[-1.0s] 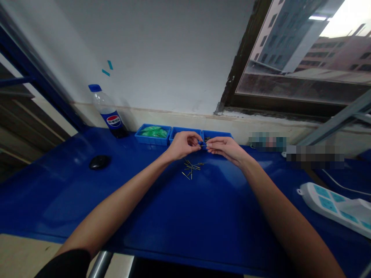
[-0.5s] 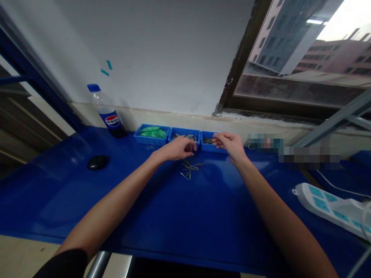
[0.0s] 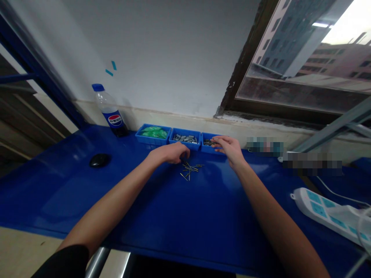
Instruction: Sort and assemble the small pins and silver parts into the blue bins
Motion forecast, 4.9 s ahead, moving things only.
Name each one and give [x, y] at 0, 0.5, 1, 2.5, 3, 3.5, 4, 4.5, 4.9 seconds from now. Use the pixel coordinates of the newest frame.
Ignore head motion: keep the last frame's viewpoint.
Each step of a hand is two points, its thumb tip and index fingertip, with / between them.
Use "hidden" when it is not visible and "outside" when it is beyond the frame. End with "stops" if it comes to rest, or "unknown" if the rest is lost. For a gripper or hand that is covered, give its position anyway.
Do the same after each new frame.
left hand: [178, 161]/[187, 160] [180, 162]/[184, 163] [180, 161]/[182, 163] [185, 163]/[190, 165] [194, 153]/[195, 150] [198, 158]/[199, 158] [193, 163]/[198, 165] [191, 160]/[196, 159] [200, 150]/[200, 147]
right hand: [214, 138]/[212, 139] [211, 138]/[209, 139] [209, 137]/[208, 139] [211, 139]/[211, 136] [203, 146]/[202, 147] [210, 140]/[210, 142] [213, 139]/[212, 141] [210, 141]/[209, 143] [205, 148]/[204, 146]

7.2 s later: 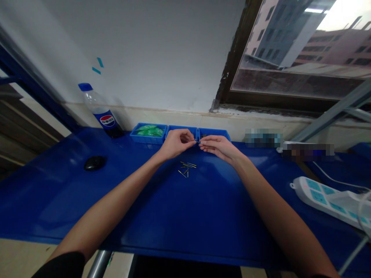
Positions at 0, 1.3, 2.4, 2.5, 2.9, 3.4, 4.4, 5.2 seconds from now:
left hand: [197, 143]/[194, 142] [189, 165]/[192, 166] [188, 155]/[188, 150] [188, 154]/[188, 149] [188, 155]/[190, 153] [180, 162]/[184, 164] [190, 158]/[192, 152] [183, 158]/[184, 159]
right hand: [202, 143]/[201, 141] [203, 139]/[202, 140] [195, 159]/[194, 155] [195, 159]/[194, 155] [201, 150]/[202, 146] [197, 166]/[195, 159] [197, 155]/[197, 153] [201, 154]/[199, 150]

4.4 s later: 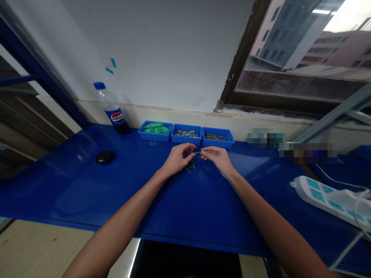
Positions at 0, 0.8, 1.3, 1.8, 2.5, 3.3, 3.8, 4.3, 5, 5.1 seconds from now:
left hand: [195, 154]/[197, 149] [188, 155]/[189, 155] [195, 155]/[195, 152] [196, 157]/[196, 158] [198, 155]/[198, 150] [192, 162]/[193, 158] [188, 158]/[193, 153] [188, 154]/[192, 151] [197, 156]/[199, 151] [196, 157]/[198, 154]
right hand: [202, 152]/[202, 150] [205, 151]/[203, 148] [201, 152]/[201, 149] [209, 147]/[211, 139] [202, 153]/[202, 151] [208, 146]/[207, 143] [199, 158]/[198, 158] [200, 155]/[198, 149] [205, 148]/[205, 146] [210, 143]/[212, 139]

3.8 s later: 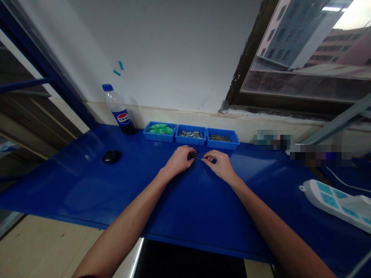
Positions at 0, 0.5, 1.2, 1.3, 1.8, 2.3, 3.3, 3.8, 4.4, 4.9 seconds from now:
left hand: [192, 158]/[197, 154] [192, 155]/[197, 152] [201, 156]/[203, 152] [200, 158]/[202, 155] [198, 157]/[202, 156] [198, 150]/[201, 144] [196, 156]/[197, 156] [202, 155]/[201, 151] [203, 157]/[203, 149] [204, 151]/[206, 152]
right hand: [203, 159]/[202, 159] [204, 156]/[202, 149] [209, 148]/[210, 147] [215, 144]/[216, 139] [215, 147]/[215, 143] [207, 151]/[206, 148] [218, 145]/[220, 139] [209, 150]/[207, 149] [217, 144]/[211, 151] [229, 141]/[224, 138]

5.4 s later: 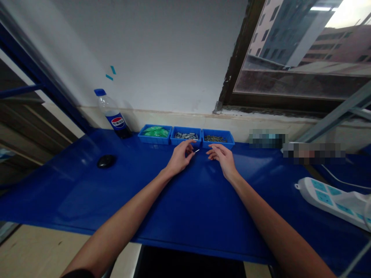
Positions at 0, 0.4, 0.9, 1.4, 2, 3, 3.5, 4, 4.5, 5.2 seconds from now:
left hand: [193, 154]/[196, 143] [195, 156]/[198, 147] [190, 152]/[190, 153] [190, 157]/[190, 159] [190, 158]/[190, 158] [189, 158]/[191, 158] [189, 159]/[191, 159] [184, 151]/[190, 147] [175, 145]/[182, 142] [183, 155]/[179, 139]
right hand: [212, 146]/[209, 147] [200, 156]/[198, 153] [213, 145]/[211, 142] [202, 153]/[206, 161] [199, 160]/[206, 166] [199, 158]/[205, 162] [199, 157]/[205, 163] [199, 157]/[205, 163] [198, 156]/[205, 162] [196, 150]/[202, 148]

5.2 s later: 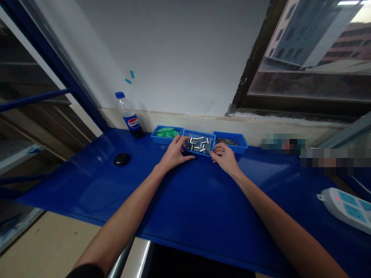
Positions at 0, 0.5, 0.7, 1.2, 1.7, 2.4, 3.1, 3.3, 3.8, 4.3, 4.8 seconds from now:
blue plastic bin: [198, 144] [197, 144] [196, 144] [196, 144] [196, 143] [199, 141] [195, 136] stops
blue plastic bin with pins: [231, 143] [231, 143] [231, 143] [231, 143] [231, 143] [231, 143] [231, 143] [231, 143] [230, 143] [235, 136] [195, 139]
bunch of small silver parts: [198, 144] [198, 147] [197, 148] [197, 150] [196, 155] [203, 163] stops
left hand: [195, 157]/[191, 141] [203, 158]/[202, 150] [204, 159]/[201, 155] [205, 161]/[200, 160] [206, 164]/[202, 157] [193, 151]/[191, 153] [199, 156]/[197, 154] [201, 158]/[198, 154] [204, 154]/[203, 143] [201, 150]/[202, 142] [197, 143]/[195, 136]
right hand: [208, 152]/[214, 150] [208, 155]/[212, 155] [208, 156]/[213, 156] [209, 157]/[212, 157] [210, 156]/[211, 159] [212, 155]/[211, 157] [208, 137]/[211, 134] [214, 139]/[214, 135] [225, 150]/[233, 150] [232, 141]/[238, 143] [210, 151]/[213, 141]

